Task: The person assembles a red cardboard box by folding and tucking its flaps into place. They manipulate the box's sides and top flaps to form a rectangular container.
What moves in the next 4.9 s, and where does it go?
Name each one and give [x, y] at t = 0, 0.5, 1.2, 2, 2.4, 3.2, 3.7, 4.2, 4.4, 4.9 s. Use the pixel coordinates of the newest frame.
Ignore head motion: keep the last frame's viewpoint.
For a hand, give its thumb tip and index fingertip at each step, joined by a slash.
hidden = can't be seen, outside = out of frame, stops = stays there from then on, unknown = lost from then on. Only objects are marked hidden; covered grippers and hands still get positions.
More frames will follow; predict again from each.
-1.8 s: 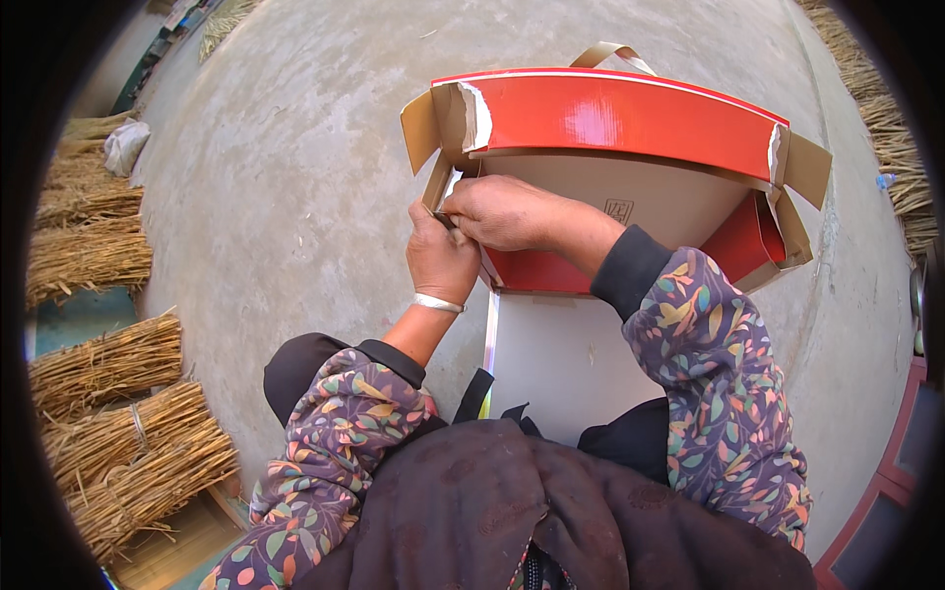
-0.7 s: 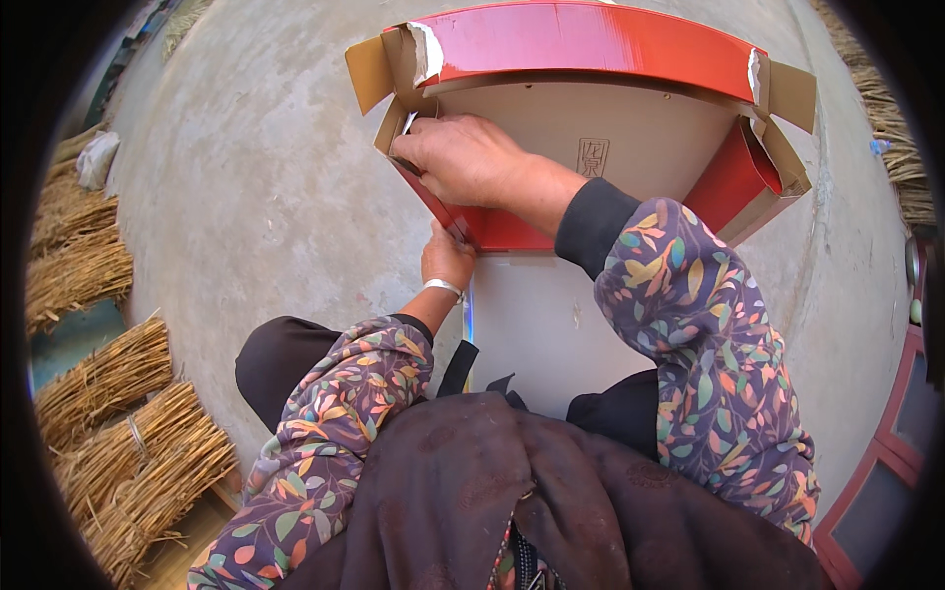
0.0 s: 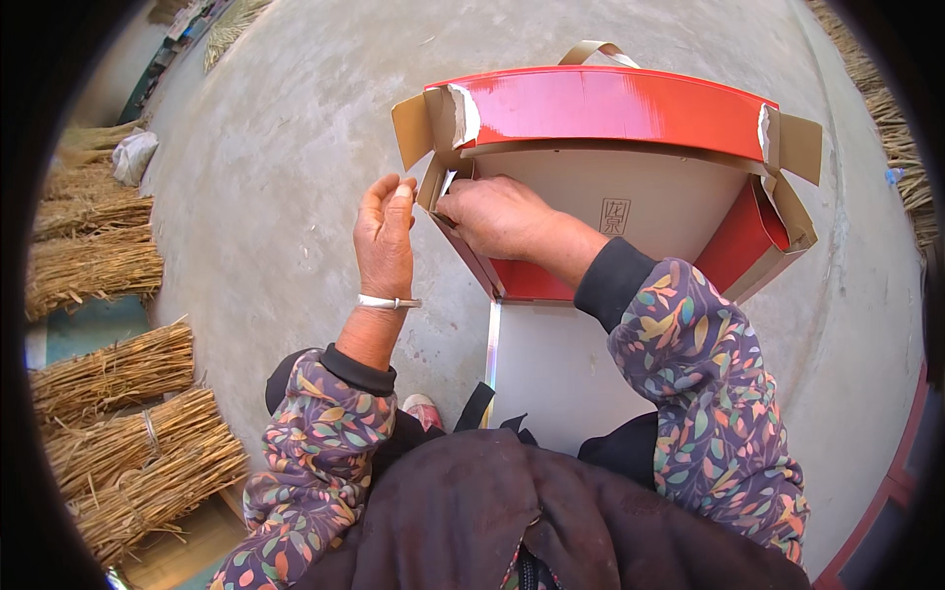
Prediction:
red cardboard gift box: [608, 224] [604, 217] [603, 219] [608, 220] [611, 218] [646, 216] [651, 212] [633, 212] stops
left hand: [410, 202]/[402, 189] [429, 167]/[430, 168] [420, 180]/[420, 176] [441, 176]/[439, 184] [463, 193]/[472, 193] [523, 190]/[528, 195] [524, 196]/[541, 188] [493, 218]/[521, 208] [495, 214]/[520, 204] [491, 217]/[511, 208]
right hand: [454, 226]/[451, 221] [456, 227]/[447, 228] [462, 240]/[446, 237] [475, 234]/[470, 234] [459, 226]/[486, 248] [528, 214]/[537, 200] [523, 221]/[525, 205] [522, 272]/[516, 238] [524, 259]/[517, 236] [525, 265]/[512, 253]

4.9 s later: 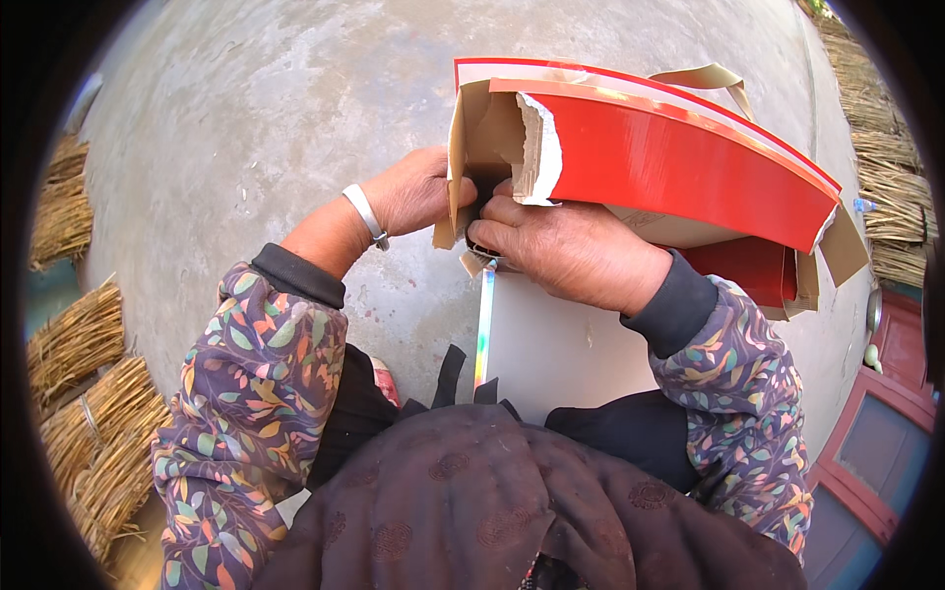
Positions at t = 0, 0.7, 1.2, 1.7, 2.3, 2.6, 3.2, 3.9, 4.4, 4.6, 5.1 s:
red cardboard gift box: [638, 215] [639, 231] [637, 231] [640, 235] [636, 227] [636, 225] [639, 236] [646, 238] [640, 232] [645, 226] [640, 223]
left hand: [468, 191]/[489, 182] [439, 225]/[429, 212] [456, 252]/[478, 182] [454, 232]/[460, 197] [441, 212]/[446, 192] [441, 214]/[449, 188] [440, 224]/[459, 197] [451, 231]/[449, 215] [463, 232]/[471, 207] [480, 221]/[478, 201] [468, 204]/[460, 184]
right hand: [504, 255]/[492, 240] [502, 240]/[488, 227] [486, 238]/[476, 222] [480, 227]/[478, 209] [475, 213]/[472, 199] [475, 210]/[478, 202] [483, 226]/[481, 203] [479, 222]/[487, 214] [490, 220]/[495, 212] [495, 206]/[501, 197] [480, 194]/[481, 173]

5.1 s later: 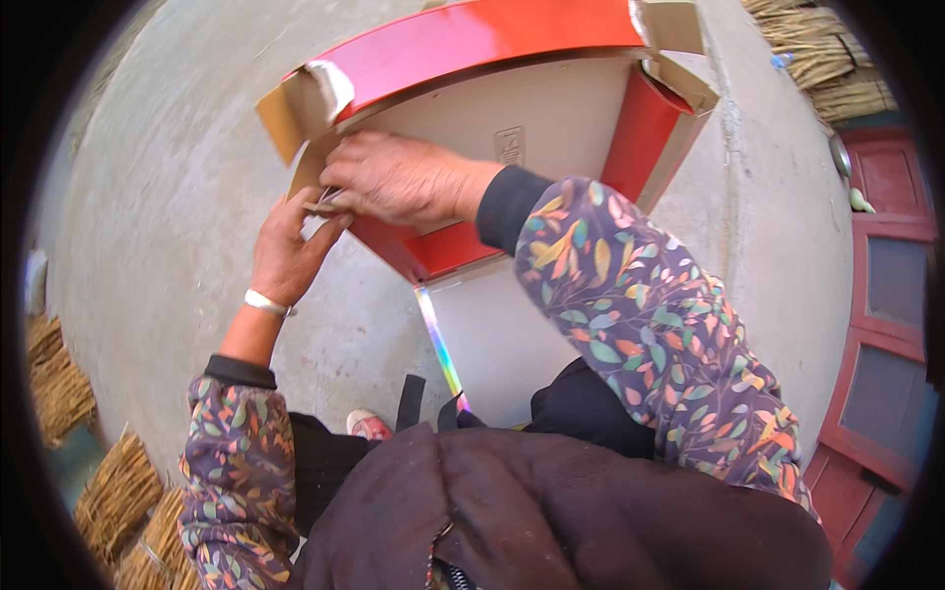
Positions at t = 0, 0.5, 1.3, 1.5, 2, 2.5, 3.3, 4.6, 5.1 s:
red cardboard gift box: [505, 153] [484, 153] [489, 155] [485, 158] [508, 157] [462, 174] [454, 191] [432, 179] [422, 161]
left hand: [343, 219]/[330, 206] [302, 204]/[287, 204] [296, 208]/[281, 203] [291, 199]/[270, 186] [489, 179]/[470, 144] [507, 99]/[489, 103] [498, 125]/[486, 126] [397, 81]/[407, 77] [231, 50]/[229, 37]
right hand: [342, 206]/[339, 188] [617, 155]/[657, 134] [646, 140]/[663, 124] [622, 150]/[635, 146] [555, 178]/[563, 178] [571, 160]/[592, 135] [613, 98]/[606, 96] [554, 187]/[555, 174] [552, 120]/[551, 129]

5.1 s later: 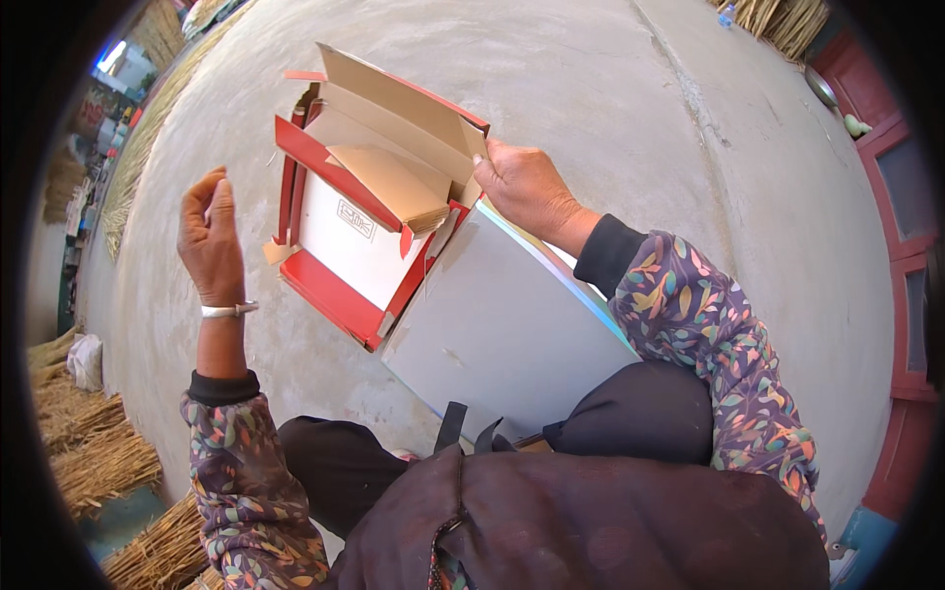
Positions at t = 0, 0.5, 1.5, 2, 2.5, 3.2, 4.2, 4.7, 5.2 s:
red cardboard gift box: [384, 229] [376, 229] [338, 216] [324, 219] [336, 212] [348, 218] [308, 216] [322, 204] [343, 197]
left hand: [224, 185]/[222, 175] [420, 261]/[405, 236] [369, 219]/[391, 227] [358, 226]/[367, 250] [347, 230]/[352, 204] [398, 293]/[399, 261] [404, 271]/[393, 261] [417, 256]/[406, 251] [300, 107]/[289, 110]
right hand: [476, 158]/[487, 166] [461, 162]/[471, 165] [419, 174]/[431, 174] [409, 184]/[407, 174] [430, 179]/[416, 160] [452, 200]/[432, 172] [444, 182]/[422, 147] [460, 187]/[452, 166] [464, 204]/[442, 172]

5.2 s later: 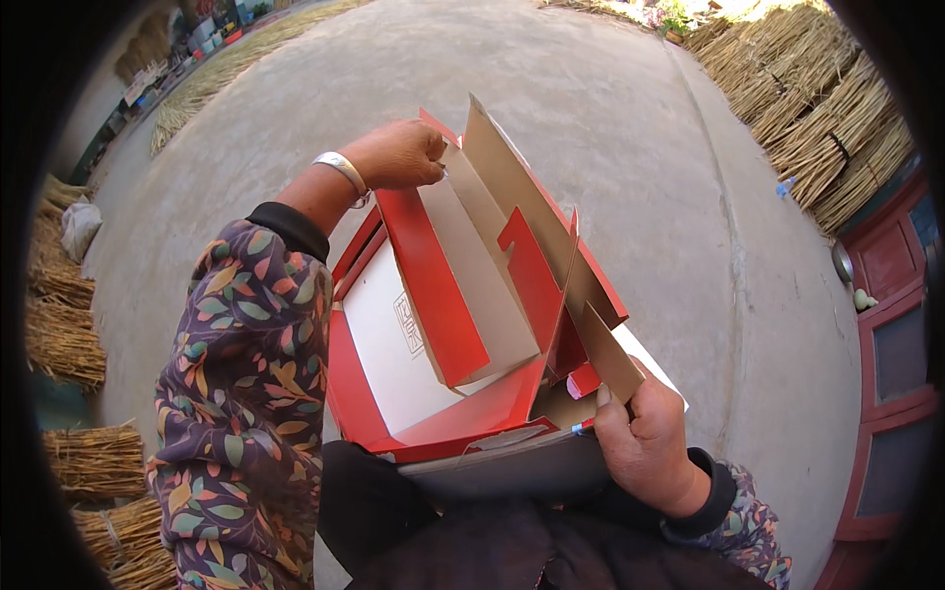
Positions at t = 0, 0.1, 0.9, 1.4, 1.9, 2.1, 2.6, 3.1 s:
red cardboard gift box: [465, 317] [472, 317] [489, 327] [494, 285] [528, 254] [528, 270] [540, 277] [526, 274]
left hand: [437, 173]/[421, 166] [434, 173]/[419, 170] [465, 185]/[456, 184] [439, 136]/[422, 136] [490, 201]/[485, 205] [504, 230]/[505, 234] [508, 277]/[531, 264] [434, 275]/[436, 188]
right hand: [596, 398]/[587, 360] [600, 399]/[590, 359] [619, 423]/[602, 371] [662, 334]/[651, 318] [664, 266]/[676, 228] [637, 254]/[664, 189] [632, 226]/[621, 219] [638, 227]/[630, 221]

